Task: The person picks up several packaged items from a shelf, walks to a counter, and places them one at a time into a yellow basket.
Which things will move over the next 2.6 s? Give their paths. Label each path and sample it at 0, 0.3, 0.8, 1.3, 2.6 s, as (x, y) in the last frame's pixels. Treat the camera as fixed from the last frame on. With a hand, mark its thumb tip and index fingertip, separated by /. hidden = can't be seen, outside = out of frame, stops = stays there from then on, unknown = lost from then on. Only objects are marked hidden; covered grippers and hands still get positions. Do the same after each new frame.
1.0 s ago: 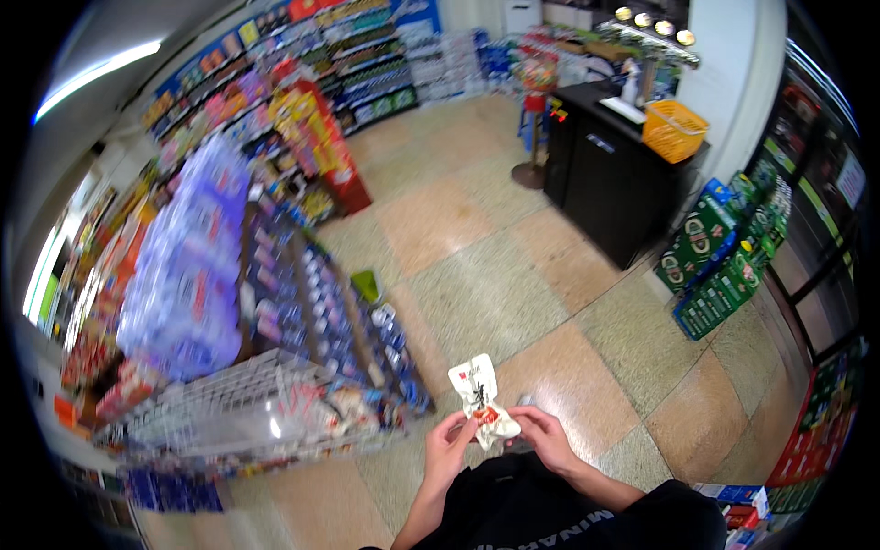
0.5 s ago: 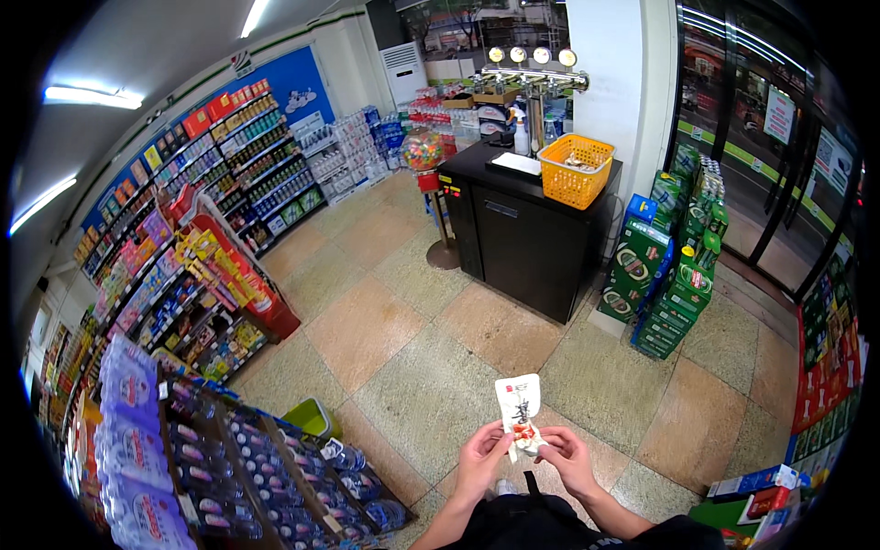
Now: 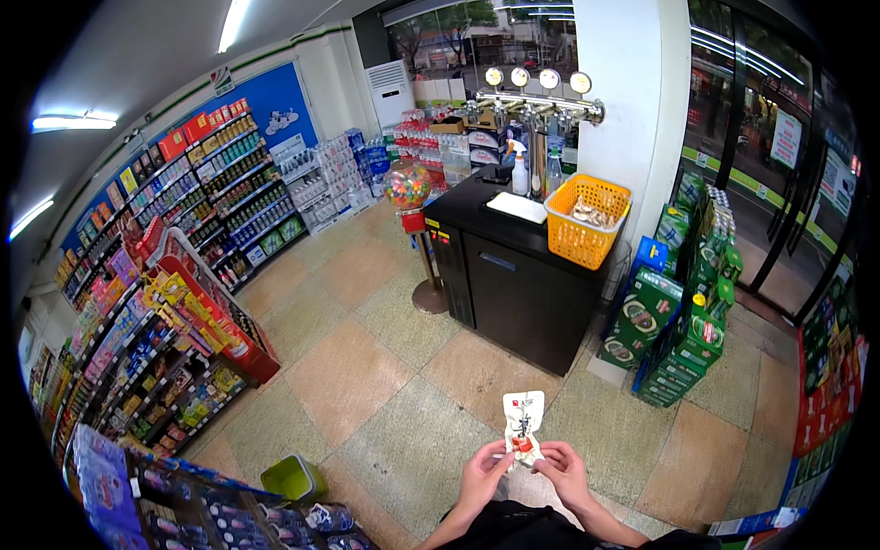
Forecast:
white snack packet with red and black print: (523, 426) (536, 334) (570, 266) (576, 222) hidden
left hand: (512, 454)/(510, 440) (520, 362)/(521, 352) (542, 302)/(545, 298) (554, 234)/(557, 235) (468, 328)/(464, 325)
right hand: (538, 463)/(541, 447) (545, 372)/(549, 360) (576, 288)/(578, 281) (583, 229)/(585, 226) (493, 302)/(472, 292)

